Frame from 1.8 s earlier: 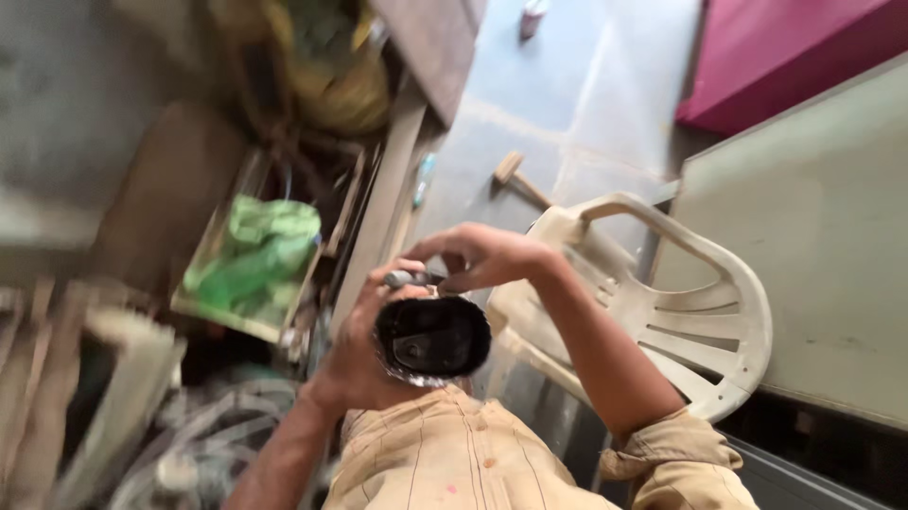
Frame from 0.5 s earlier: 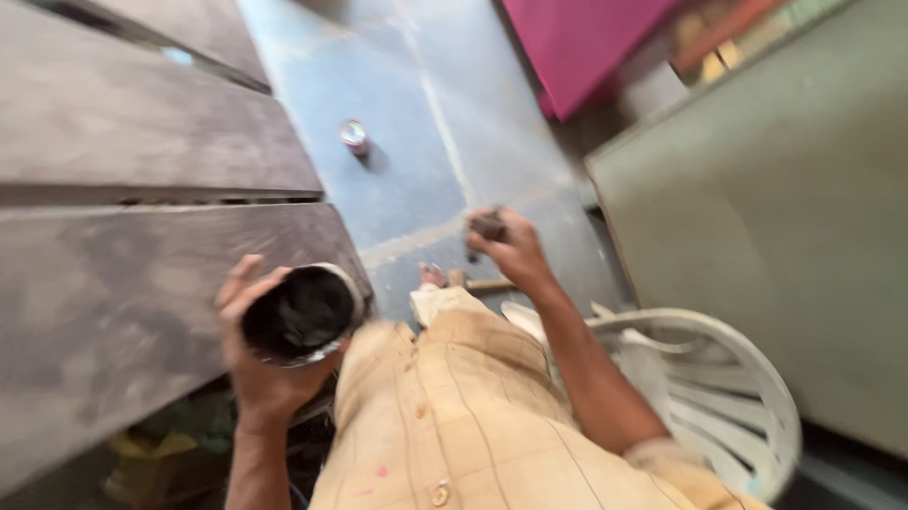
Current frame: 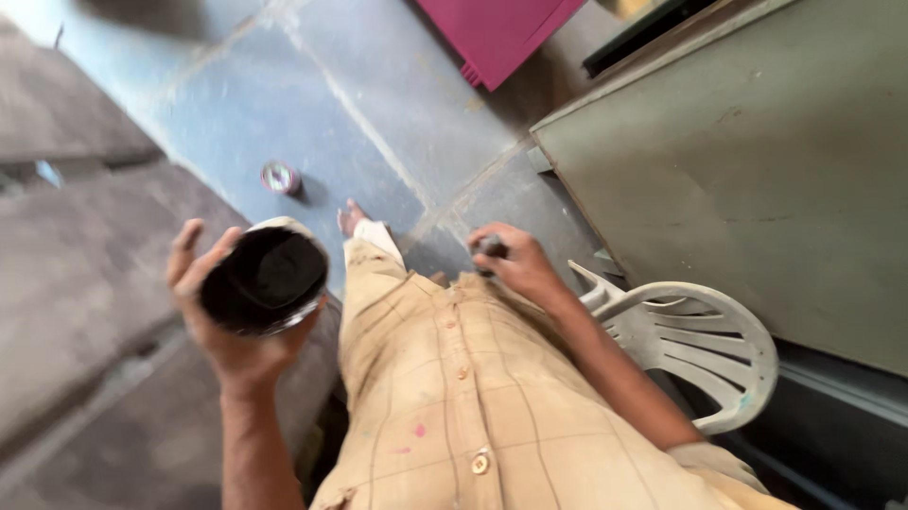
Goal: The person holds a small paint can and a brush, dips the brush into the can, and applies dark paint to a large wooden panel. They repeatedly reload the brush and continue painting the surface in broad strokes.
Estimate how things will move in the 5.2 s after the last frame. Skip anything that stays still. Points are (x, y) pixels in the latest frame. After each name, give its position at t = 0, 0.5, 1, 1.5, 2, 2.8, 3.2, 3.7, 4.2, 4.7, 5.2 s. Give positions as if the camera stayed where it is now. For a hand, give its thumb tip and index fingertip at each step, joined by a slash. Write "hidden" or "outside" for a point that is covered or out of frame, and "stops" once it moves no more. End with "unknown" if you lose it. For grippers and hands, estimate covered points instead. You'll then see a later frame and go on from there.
small open paint can: (265, 278) (184, 52) outside outside outside outside hidden hidden hidden hidden hidden
paintbrush with grey handle: (491, 248) (481, 91) outside outside outside hidden hidden hidden hidden hidden hidden
left hand: (328, 291)/(230, 245) (253, 95)/outside outside outside outside unknown
right hand: (474, 258)/(471, 243) (466, 107)/(465, 89) outside outside outside unknown

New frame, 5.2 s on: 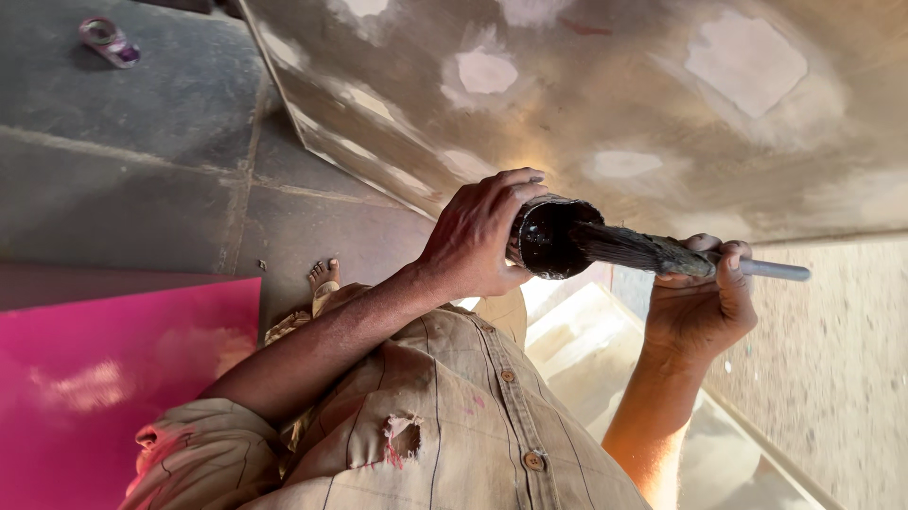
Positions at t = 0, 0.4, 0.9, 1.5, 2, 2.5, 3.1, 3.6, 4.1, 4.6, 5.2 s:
small open paint can: (552, 237) (532, 245) (516, 254) (510, 255) (519, 246) (528, 247) (533, 238) (526, 237) (528, 250) (526, 261) (528, 259)
paintbrush with grey handle: (702, 261) (646, 285) (560, 273) (622, 277) (651, 267) (659, 282) (653, 279) (657, 311) (666, 321) (679, 315) (684, 314)
left hand: (533, 273)/(538, 187) (509, 280)/(519, 195) (491, 286)/(507, 206) (490, 288)/(497, 209) (501, 280)/(506, 200) (506, 279)/(514, 199) (511, 275)/(513, 187) (512, 276)/(507, 188) (506, 285)/(511, 201) (504, 293)/(513, 212) (509, 295)/(513, 209)
right hand: (734, 255)/(733, 248) (659, 278)/(665, 283) (536, 263)/(554, 257) (617, 265)/(625, 262) (676, 256)/(676, 258) (681, 268)/(688, 274) (674, 268)/(684, 273) (667, 300)/(686, 307) (709, 320)/(713, 323) (720, 311)/(712, 316) (722, 307)/(715, 311)

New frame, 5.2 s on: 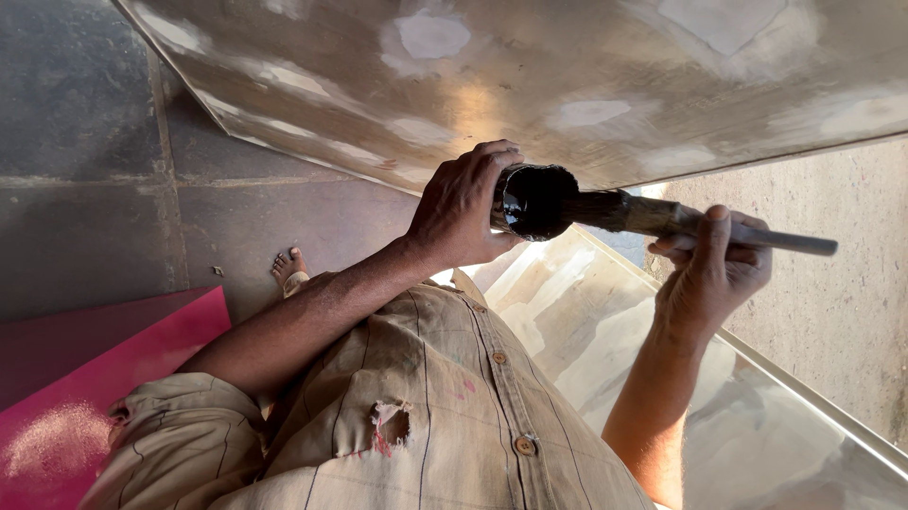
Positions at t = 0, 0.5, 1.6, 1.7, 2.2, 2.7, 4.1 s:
small open paint can: (535, 203) (537, 194) (536, 196) (533, 196) (536, 201) (536, 199) (506, 178)
paintbrush with grey handle: (688, 222) (682, 216) (672, 229) (669, 235) (722, 252) (666, 248) (632, 229)
left hand: (521, 240)/(514, 157) (525, 234)/(513, 150) (522, 236)/(510, 153) (519, 236)/(507, 153) (521, 241)/(512, 156) (523, 239)/(513, 154) (499, 221)/(483, 136)
right hand: (722, 209)/(715, 213) (715, 203)/(709, 209) (703, 220)/(700, 225) (700, 225)/(698, 229) (742, 257)/(756, 248) (675, 263)/(688, 252) (638, 246)/(648, 234)

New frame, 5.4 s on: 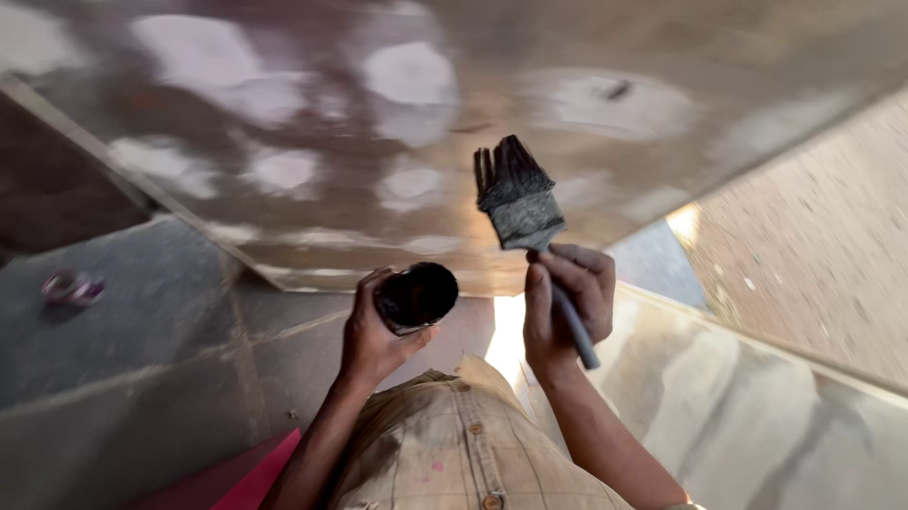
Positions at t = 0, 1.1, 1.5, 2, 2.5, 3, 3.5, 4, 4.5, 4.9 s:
small open paint can: (416, 297) (295, 331) (276, 346) (260, 356) (295, 344) (354, 336) (384, 334) (393, 329) (407, 323) (438, 313)
paintbrush with grey handle: (539, 248) (58, 77) (130, 175) (290, 192) (398, 221) (455, 221) (482, 214) (440, 218) (642, 208) (644, 218)
left hand: (435, 330)/(389, 270) (327, 358)/(245, 316) (306, 374)/(225, 335) (292, 382)/(204, 348) (328, 370)/(250, 328) (377, 367)/(313, 314) (407, 365)/(351, 309) (414, 359)/(360, 302) (427, 355)/(380, 295) (459, 346)/(416, 284)
right hand: (540, 261)/(546, 258) (96, 115)/(57, 101) (177, 198)/(121, 196) (318, 220)/(294, 221) (406, 235)/(392, 239) (470, 247)/(456, 248) (476, 225)/(472, 232) (454, 242)/(443, 243) (640, 222)/(644, 222) (631, 227)/(630, 233)

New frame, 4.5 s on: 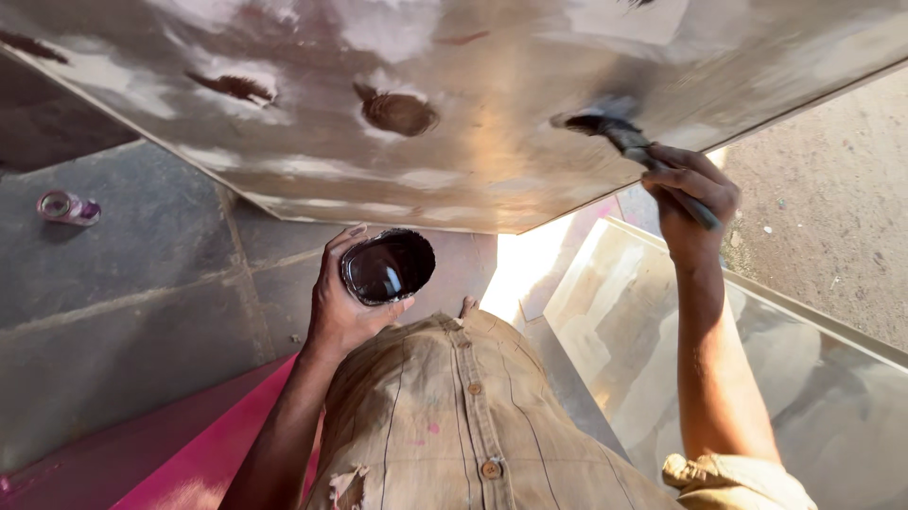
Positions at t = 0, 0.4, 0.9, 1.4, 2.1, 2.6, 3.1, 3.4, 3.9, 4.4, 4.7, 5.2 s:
small open paint can: (387, 266) (419, 258) (420, 253) (417, 240) (418, 241) (417, 257) (402, 263) (393, 265) (389, 261) (387, 248) (393, 246) (398, 248)
paintbrush with grey handle: (645, 157) (647, 168) (684, 215) (644, 189) (786, 119) (783, 143) (628, 127) (588, 124) (591, 139) (610, 131) (713, 139) outside
left hand: (407, 299)/(360, 237) (439, 292)/(397, 227) (438, 288)/(404, 220) (433, 279)/(407, 204) (431, 281)/(408, 204) (433, 294)/(405, 220) (420, 301)/(382, 229) (412, 302)/(371, 230) (404, 298)/(368, 224) (404, 288)/(371, 214) (410, 283)/(378, 208) (414, 284)/(386, 211)
right hand: (642, 173)/(646, 173) (632, 177)/(630, 184) (670, 222)/(680, 220) (634, 190)/(642, 187) (773, 138)/(783, 133) (755, 161)/(770, 152) (622, 165)/(631, 156) (591, 156)/(599, 143) (595, 166)/(601, 153) (610, 166)/(616, 153) (718, 174)/(724, 167) outside

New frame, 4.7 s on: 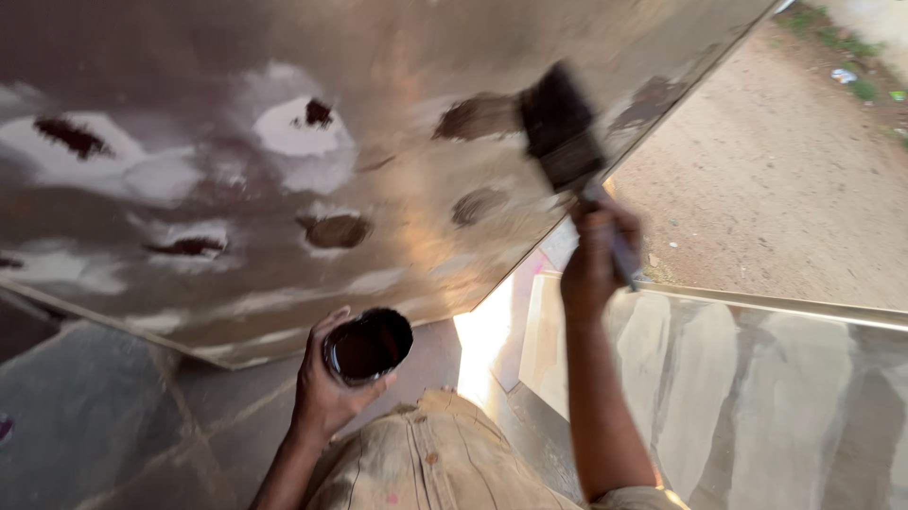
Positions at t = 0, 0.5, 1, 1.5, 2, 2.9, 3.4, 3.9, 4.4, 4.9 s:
paintbrush with grey handle: (589, 187) (806, 75) (742, 67) (703, 67) (702, 76) (834, 48) (835, 55) (833, 63) (831, 72) (807, 73)
left hand: (393, 377)/(346, 317) (395, 378)/(353, 318) (391, 379)/(347, 318) (386, 380)/(340, 320) (395, 376)/(351, 318) (403, 376)/(359, 317) (404, 374)/(362, 316) (405, 376)/(363, 317) stops
right hand: (602, 210)/(605, 204) (791, 24)/outside (749, 20)/outside (729, 24)/outside (756, 35)/(738, 19) outside/(826, 12) outside/(847, 21) unknown

